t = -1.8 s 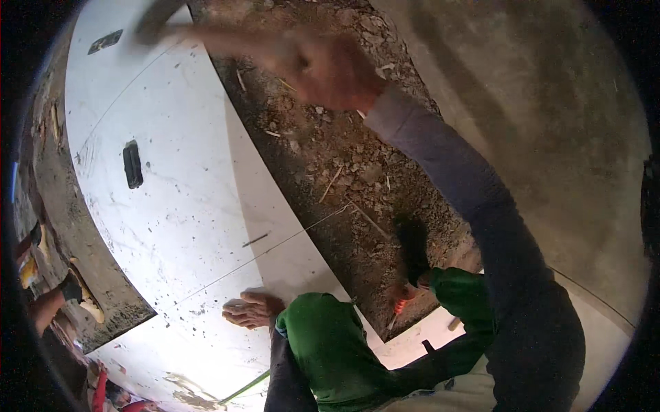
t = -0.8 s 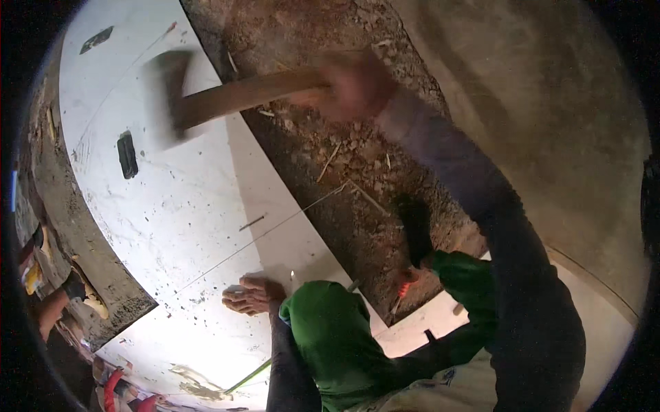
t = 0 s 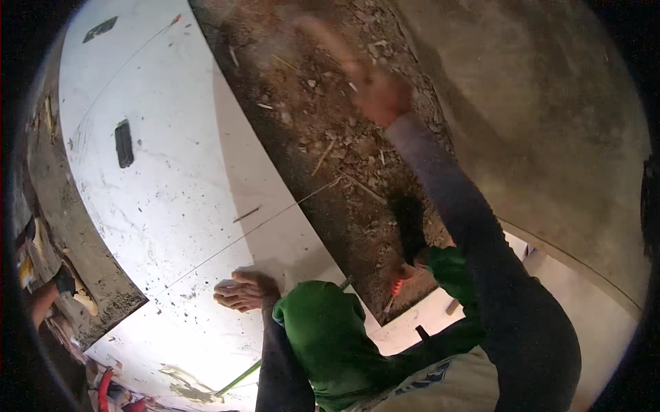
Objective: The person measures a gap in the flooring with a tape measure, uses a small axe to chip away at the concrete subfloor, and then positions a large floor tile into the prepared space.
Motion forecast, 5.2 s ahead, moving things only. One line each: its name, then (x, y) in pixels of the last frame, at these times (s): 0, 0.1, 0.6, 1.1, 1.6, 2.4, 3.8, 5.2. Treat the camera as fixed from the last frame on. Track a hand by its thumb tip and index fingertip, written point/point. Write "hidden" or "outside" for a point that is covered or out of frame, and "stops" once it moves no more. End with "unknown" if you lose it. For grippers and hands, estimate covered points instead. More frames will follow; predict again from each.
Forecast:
small axe with wooden handle: (328, 39) (243, 109) (273, 102) (349, 68) (421, 76) (229, 118) (410, 68) (279, 112)
right hand: (347, 83)/(365, 90) (316, 103)/(335, 86) (334, 104)/(350, 91) (359, 95)/(362, 84) (406, 110)/(403, 100) (302, 118)/(325, 104) (385, 95)/(397, 103) (346, 117)/(353, 105)

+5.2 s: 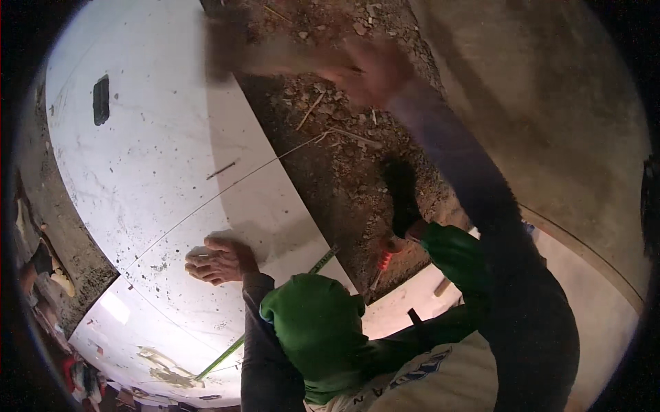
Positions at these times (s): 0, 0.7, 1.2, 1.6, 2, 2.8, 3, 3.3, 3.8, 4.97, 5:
small axe with wooden handle: (270, 58) (403, 46) (375, 18) (397, 22) (424, 35) (417, 131) (420, 74) (409, 33) outside outside outside
right hand: (343, 66)/(350, 57) (401, 71)/(410, 86) (382, 48)/(390, 52) (399, 46)/(410, 52) (415, 47)/(426, 57) (418, 150)/(420, 139) (429, 108)/(422, 102) outside (374, 2)/(379, 1) outside outside

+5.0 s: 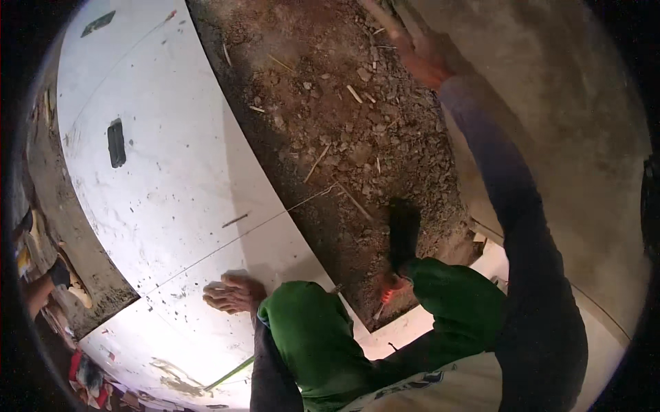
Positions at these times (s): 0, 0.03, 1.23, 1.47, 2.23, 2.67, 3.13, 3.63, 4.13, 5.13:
small axe with wooden handle: (379, 14) (394, 12) (382, 36) (416, 59) (431, 105) (418, 69) (424, 73) (435, 95) (371, 107) (436, 100)
right hand: (393, 26)/(395, 21) (394, 28)/(396, 22) (406, 63)/(407, 55) (420, 87)/(419, 84) (421, 138)/(427, 135) (410, 106)/(417, 106) (421, 103)/(427, 108) (428, 122)/(432, 130) (392, 133)/(401, 123) (409, 131)/(423, 126)

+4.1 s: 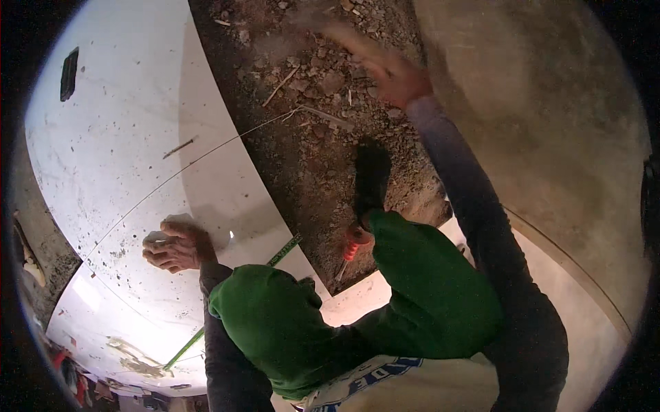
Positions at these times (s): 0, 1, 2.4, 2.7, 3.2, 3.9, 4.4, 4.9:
small axe with wooden handle: (342, 36) (411, 48) (390, 5) (411, 123) (417, 92) (425, 102) (424, 125) (417, 117)
right hand: (364, 63)/(373, 57) (378, 76)/(393, 73) (387, 32)/(392, 49) (405, 148)/(408, 161) (415, 133)/(426, 128) (442, 129)/(449, 119) (438, 156)/(445, 148) (422, 149)/(427, 138)

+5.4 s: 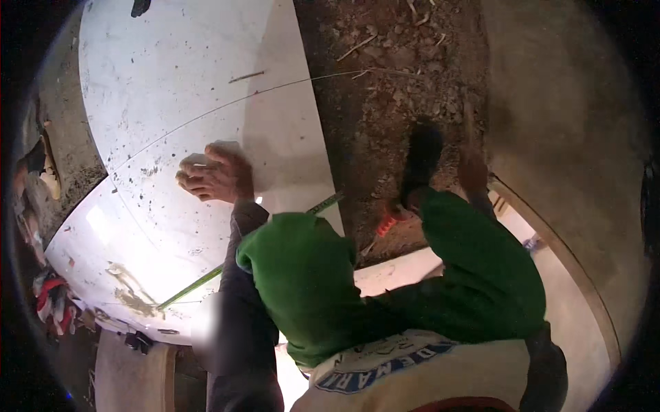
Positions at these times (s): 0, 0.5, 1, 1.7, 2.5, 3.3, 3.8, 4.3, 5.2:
small axe with wooden handle: (470, 126) (472, 123) (466, 124) (456, 149) stops
green measuring tape strip: (212, 274) (221, 270) (237, 180) (439, 37) (301, 48) (278, 48) (282, 49) (309, 39) (353, 28)
left hand: (210, 144)/(181, 166) (261, 247)/(252, 236) (218, 198)/(220, 198) (373, 25)/(361, 23) (242, 70)/(236, 70) (247, 60)/(235, 64) (242, 66)/(231, 69) (230, 70)/(224, 73) (230, 72)/(219, 78)
right hand: (454, 168)/(460, 155) (466, 130)/(466, 128) (432, 136)/(433, 141) (435, 33)/(417, 25) (462, 43)/(453, 37) (463, 53)/(462, 44) (463, 58)/(460, 46) (461, 53)/(452, 46) (449, 48)/(439, 47)

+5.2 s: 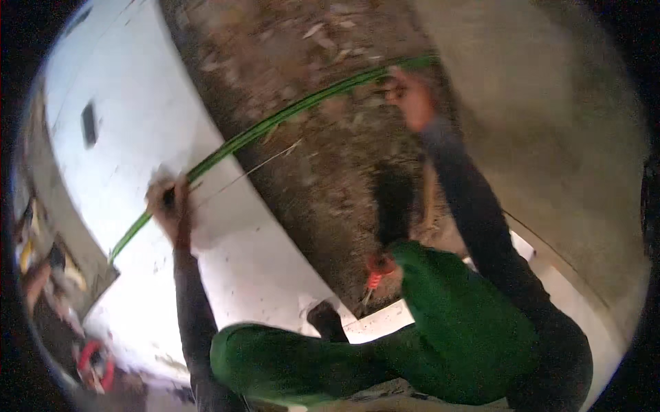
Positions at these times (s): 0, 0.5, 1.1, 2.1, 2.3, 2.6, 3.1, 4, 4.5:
small axe with wooden handle: (429, 191) (429, 191) (429, 191) (429, 191) (429, 191) (429, 191) (429, 191) (429, 191) (424, 174)
green measuring tape strip: (222, 153) (208, 159) (210, 153) (214, 154) (213, 157) (212, 157) (214, 158) (213, 156) (180, 187)
left hand: (183, 179)/(177, 186) (189, 172)/(178, 180) (191, 168)/(178, 173) (192, 169)/(181, 178) (188, 171)/(179, 179) (192, 169)/(182, 177) (190, 171)/(180, 178) (191, 172)/(166, 158) (147, 225)/(145, 234)
right hand: (394, 70)/(387, 71) (422, 68)/(414, 59) (422, 66)/(415, 58) (406, 63)/(397, 62) (405, 65)/(396, 62) (403, 65)/(396, 65) (405, 67)/(396, 67) (403, 63)/(390, 69) (418, 204)/(428, 197)

